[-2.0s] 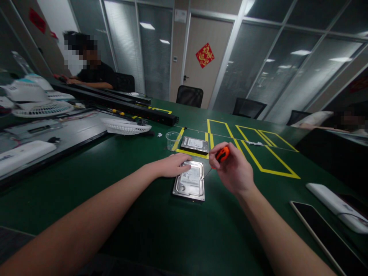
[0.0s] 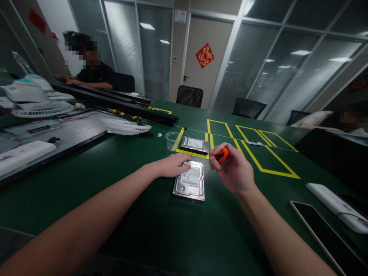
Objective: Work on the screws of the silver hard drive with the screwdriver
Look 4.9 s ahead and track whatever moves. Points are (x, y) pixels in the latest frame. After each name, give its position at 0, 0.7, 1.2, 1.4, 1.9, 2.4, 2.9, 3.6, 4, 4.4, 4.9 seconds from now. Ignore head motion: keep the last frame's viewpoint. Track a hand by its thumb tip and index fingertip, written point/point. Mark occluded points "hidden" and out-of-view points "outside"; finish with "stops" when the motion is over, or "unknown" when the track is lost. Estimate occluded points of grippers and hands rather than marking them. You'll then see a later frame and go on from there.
right hand: (228, 143)/(217, 154) (224, 144)/(214, 150) (224, 146)/(218, 155) (222, 146)/(220, 153) (219, 148)/(221, 154) (227, 142)/(218, 154) (222, 146)/(220, 155) (227, 142)/(217, 156) (223, 145)/(219, 155) (233, 139)/(215, 153) (223, 145)/(217, 155)

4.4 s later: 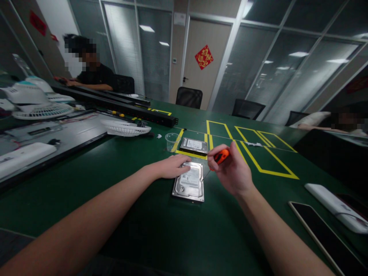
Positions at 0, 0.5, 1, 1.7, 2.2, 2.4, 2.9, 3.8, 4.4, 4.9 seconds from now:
right hand: (231, 141)/(213, 154) (222, 146)/(216, 156) (229, 142)/(214, 153) (221, 147)/(217, 156) (226, 142)/(217, 158) (224, 144)/(216, 157) (223, 145)/(214, 153) (222, 146)/(214, 153) (221, 146)/(217, 156) (229, 143)/(216, 156)

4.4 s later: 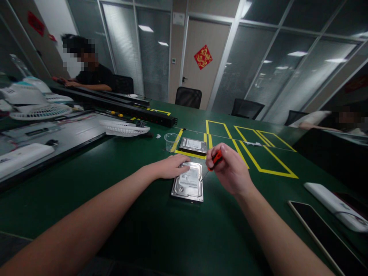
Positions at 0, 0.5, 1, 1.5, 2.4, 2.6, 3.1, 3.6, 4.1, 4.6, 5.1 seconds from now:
right hand: (220, 146)/(215, 156) (228, 142)/(215, 156) (221, 146)/(216, 157) (219, 147)/(216, 157) (219, 147)/(214, 158) (220, 147)/(216, 157) (221, 145)/(214, 158) (218, 149)/(215, 157) (222, 146)/(214, 161) (218, 150)/(213, 159) (225, 143)/(214, 158)

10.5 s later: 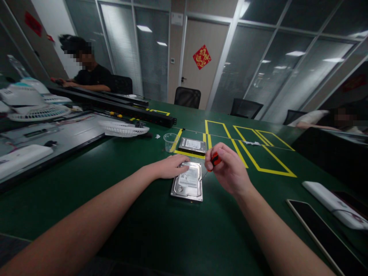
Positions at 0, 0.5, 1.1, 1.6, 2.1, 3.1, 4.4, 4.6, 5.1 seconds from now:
right hand: (217, 149)/(215, 156) (215, 150)/(216, 155) (222, 145)/(214, 157) (218, 148)/(215, 158) (216, 151)/(216, 158) (221, 146)/(216, 158) (222, 145)/(214, 155) (219, 147)/(216, 157) (227, 142)/(215, 153)

